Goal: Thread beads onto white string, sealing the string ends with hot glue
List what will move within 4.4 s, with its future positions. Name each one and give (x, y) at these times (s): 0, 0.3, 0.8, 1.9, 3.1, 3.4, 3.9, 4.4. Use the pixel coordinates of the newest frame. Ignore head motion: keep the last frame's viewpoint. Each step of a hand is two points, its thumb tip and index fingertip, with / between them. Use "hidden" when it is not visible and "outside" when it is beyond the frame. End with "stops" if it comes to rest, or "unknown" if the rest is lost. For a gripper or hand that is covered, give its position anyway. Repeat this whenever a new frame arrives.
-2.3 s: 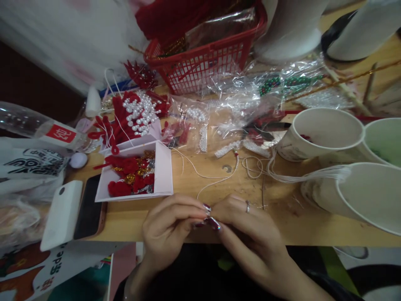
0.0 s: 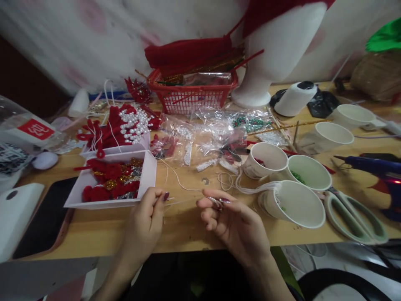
white string piece: (184, 201) (182, 199) (183, 199) (184, 200) (184, 201) (184, 203) (186, 206) (191, 220)
left hand: (167, 194)/(168, 204) (168, 194)/(168, 204) (169, 194)/(168, 204) (170, 196)/(169, 204) (170, 195)/(169, 206) (171, 196)/(169, 206) (150, 201)/(157, 210) (180, 220)/(188, 230)
right hand: (223, 204)/(210, 194) (222, 203)/(207, 186) (219, 204)/(208, 187) (218, 204)/(210, 189) (215, 202)/(209, 193) (215, 203)/(209, 198) (221, 199)/(217, 208) (193, 229)/(181, 232)

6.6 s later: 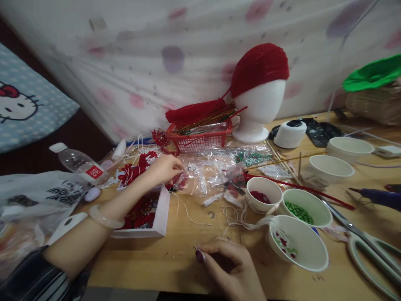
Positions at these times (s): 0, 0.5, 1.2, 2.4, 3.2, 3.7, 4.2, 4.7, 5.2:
white string piece: (196, 249) (197, 250) (209, 241) (209, 243) (206, 253) (202, 256) (204, 260) (203, 261) (196, 237)
left hand: (178, 172)/(183, 175) (183, 174)/(184, 170) (210, 223)/(212, 211) (211, 234)/(211, 219) (209, 235)/(206, 235) (207, 237)/(203, 235) (205, 235)/(206, 231) (205, 237)/(205, 236) (188, 218)/(191, 220)
right hand: (199, 252)/(194, 257) (202, 247)/(199, 253) (214, 241)/(209, 233) (213, 240)/(207, 237) (208, 240)/(202, 239) (206, 242)/(200, 239) (206, 242)/(201, 238) (204, 245)/(199, 241) (204, 245)/(203, 250)

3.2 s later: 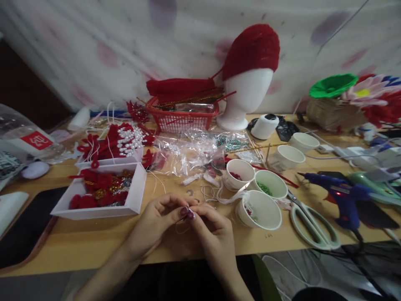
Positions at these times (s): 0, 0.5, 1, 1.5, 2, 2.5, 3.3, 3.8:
white string piece: (185, 224) (181, 228) (182, 231) (182, 231) (176, 211) (170, 211) (217, 233) (235, 214)
left hand: (190, 208)/(185, 209) (188, 209)/(182, 209) (186, 208)/(186, 205) (185, 210)/(185, 210) (169, 192)/(171, 196) (151, 199)/(158, 197) (168, 227)/(189, 221) (202, 215)/(205, 223)
right hand: (188, 213)/(182, 212) (186, 215)/(180, 212) (186, 215)/(180, 212) (183, 217)/(178, 215) (183, 218)/(182, 222) (188, 226)/(188, 239) (279, 240)/(271, 245) (282, 214)/(272, 205)

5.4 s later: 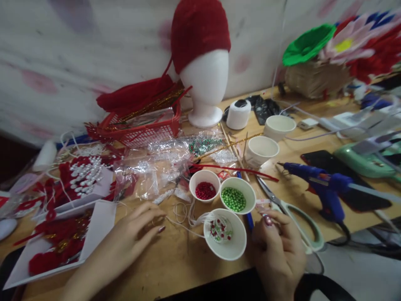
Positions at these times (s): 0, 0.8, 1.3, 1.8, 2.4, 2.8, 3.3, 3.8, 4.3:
white thread spool: (239, 114) (239, 114) (235, 116) (241, 110) (252, 98) (92, 268) outside (56, 246) (121, 231)
left hand: (162, 226)/(168, 219) (147, 231)/(147, 244) (138, 223)/(135, 250) (144, 221)/(139, 248) (111, 261)/(108, 237) outside/(18, 291) outside outside unknown
right hand: (265, 218)/(261, 216) (271, 122)/(277, 117) (230, 109)/(232, 103) (240, 105)/(241, 99) unknown

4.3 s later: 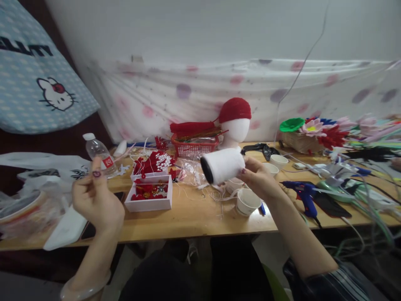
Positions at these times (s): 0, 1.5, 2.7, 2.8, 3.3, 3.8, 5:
white string piece: hidden hidden (161, 184) (161, 185) (141, 184) (138, 188) (158, 188)
white thread spool: (223, 166) (210, 200) stops
pale green-handled scissors: (287, 209) (287, 209) (323, 225) (340, 237) (209, 239) (222, 242) (284, 207)
left hand: (103, 169)/(96, 178) (132, 158)/(131, 166) (150, 169)/(150, 175) (148, 167)/(148, 172) (126, 163)/(123, 171) (116, 165)/(111, 176) (145, 172)/(136, 178)
right hand: (238, 169)/(237, 168) (208, 203)/(209, 167) (324, 228)/(322, 221) (330, 231)/(333, 214) (207, 223)/(197, 240) (207, 248)/(211, 246) (211, 209)/(212, 194)

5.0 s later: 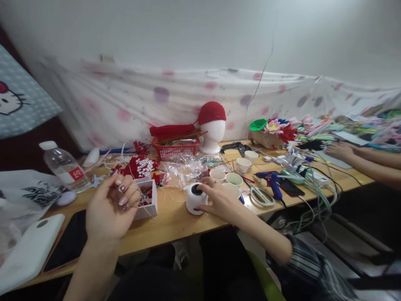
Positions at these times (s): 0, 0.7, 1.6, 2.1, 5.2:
white string piece: (142, 192) hidden (166, 172) (136, 187) (169, 211)
white thread spool: (196, 199) (237, 142) (233, 150) stops
blue hot glue gun: (271, 180) (271, 180) (271, 180) (271, 180) (240, 211)
left hand: (126, 178)/(116, 184) (139, 179)/(130, 188) (162, 159)/(157, 168) (130, 151)/(127, 163) (163, 219)/(168, 218)
right hand: (198, 206)/(197, 192) (233, 137)/(235, 133) (184, 181)/(170, 165) (192, 177)/(189, 175) (221, 219)/(214, 204)

